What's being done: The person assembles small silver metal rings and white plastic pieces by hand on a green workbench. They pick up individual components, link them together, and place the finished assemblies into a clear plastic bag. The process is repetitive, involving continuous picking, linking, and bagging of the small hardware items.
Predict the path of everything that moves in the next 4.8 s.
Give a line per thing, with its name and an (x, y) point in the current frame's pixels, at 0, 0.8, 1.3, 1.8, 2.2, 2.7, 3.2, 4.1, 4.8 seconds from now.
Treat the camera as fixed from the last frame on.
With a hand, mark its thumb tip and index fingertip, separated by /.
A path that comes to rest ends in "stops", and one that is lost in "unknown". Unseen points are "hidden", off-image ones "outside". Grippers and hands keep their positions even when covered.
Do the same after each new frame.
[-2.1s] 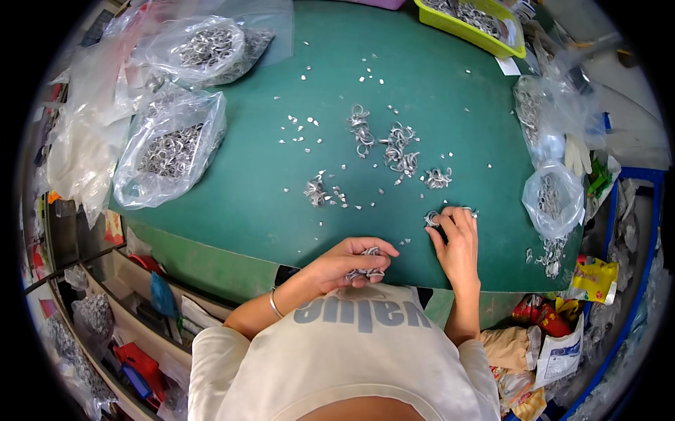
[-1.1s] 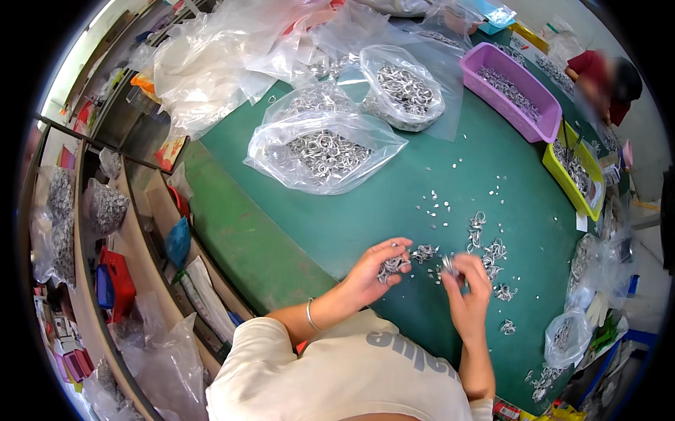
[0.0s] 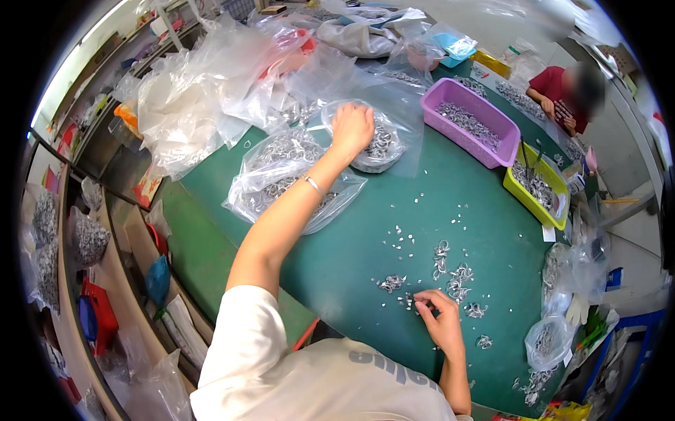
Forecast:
linked silver rings: (440, 259) (438, 265) (441, 283) (441, 283) (442, 283) (443, 266) (444, 276) (443, 282) (443, 299)
tangled cluster of silver rings: (459, 282) (480, 284) (491, 309) (493, 309) (495, 308) (494, 310) (494, 313) (489, 309) (464, 313)
left hand: (369, 109)/(365, 107) (437, 261)/(446, 254) (431, 263)/(435, 257) (426, 266)/(431, 258) (433, 288)/(442, 272) (438, 271)/(445, 257) (443, 273)/(445, 269) (441, 287)/(450, 277) (434, 309)/(453, 296)
right hand: (420, 303)/(419, 296) (474, 290)/(481, 278) (501, 306)/(507, 296) (474, 294)/(479, 281) (500, 302)/(498, 301) (492, 289)/(495, 281) (515, 311)/(512, 304) (498, 302)/(487, 305) (455, 305)/(451, 298)

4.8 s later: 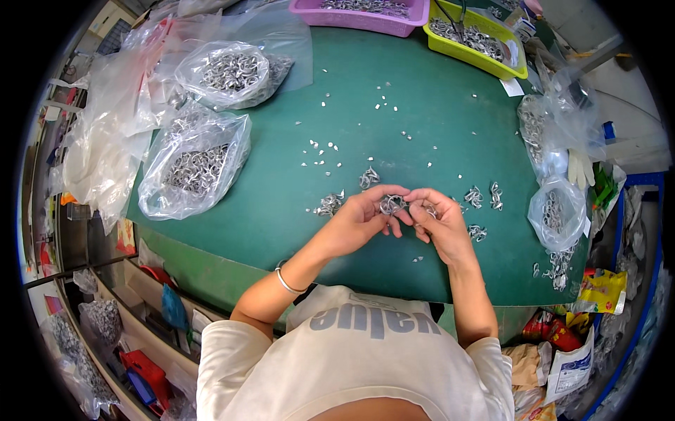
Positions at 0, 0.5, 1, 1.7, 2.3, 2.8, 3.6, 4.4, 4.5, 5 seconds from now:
linked silver rings: (391, 204) (394, 203) (396, 212) (393, 208) (388, 213) (388, 210) (386, 214) (387, 224) (388, 225) (385, 232)
tangled cluster of silver rings: (427, 212) (429, 221) (434, 220) (428, 223) (427, 229) (420, 234) (409, 242) (407, 249) (406, 250) (411, 255)
left hand: (388, 218)/(407, 195) (385, 210)/(398, 191) (386, 213)/(401, 201) (381, 209)/(396, 199) (379, 199)/(387, 209) (376, 195)/(387, 206) (375, 200)/(391, 214) (379, 206)/(390, 220) (378, 207)/(390, 220) (373, 213)/(383, 225)
right hand: (413, 206)/(406, 197) (410, 211)/(408, 209) (413, 217)/(412, 213) (412, 214)/(407, 212) (406, 222)/(406, 216) (399, 220)/(401, 214) (400, 217)/(390, 219) (400, 225)/(398, 228) (399, 224)/(396, 225) (401, 233)/(393, 235)

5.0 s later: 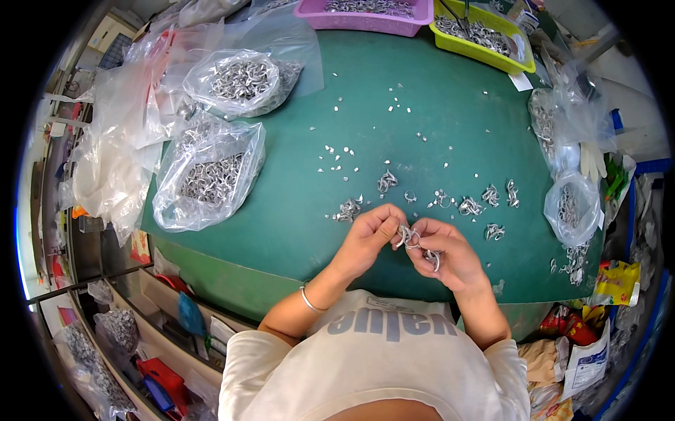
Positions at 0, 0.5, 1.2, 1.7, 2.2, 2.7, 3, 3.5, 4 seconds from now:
linked silver rings: (406, 236) (405, 235) (406, 237) (404, 228) (401, 234) (369, 221) (381, 233) (385, 258) (403, 269)
tangled cluster of silver rings: (432, 258) (431, 260) (429, 257) (428, 254) (434, 248) (447, 203) (431, 206) (456, 229) hidden
left hand: (394, 217)/(403, 229) (399, 228)/(407, 223) (380, 241)/(419, 227) (400, 223)/(415, 223) (395, 226)/(405, 224) (374, 219)/(381, 212) (388, 237)/(397, 227) (392, 239)/(409, 231) (420, 247)/(430, 250)
right hand: (422, 236)/(414, 238) (421, 234)/(413, 240) (420, 235)/(411, 239) (421, 226)/(413, 238) (427, 220)/(422, 235) (439, 211)/(446, 200) (413, 202)/(418, 197) (454, 214)/(439, 217) (487, 232)/(496, 218)

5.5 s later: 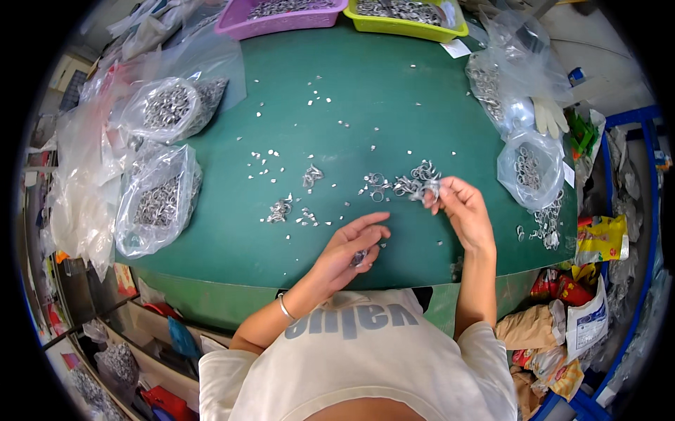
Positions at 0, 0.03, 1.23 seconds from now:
small clump of silver rings: (426, 191) (420, 194) (351, 241)
left hand: (376, 233)/(387, 218) (378, 230)/(388, 215) (352, 211)/(373, 226)
right hand: (440, 188)/(431, 192) (435, 192)/(426, 196) (434, 204)/(436, 191)

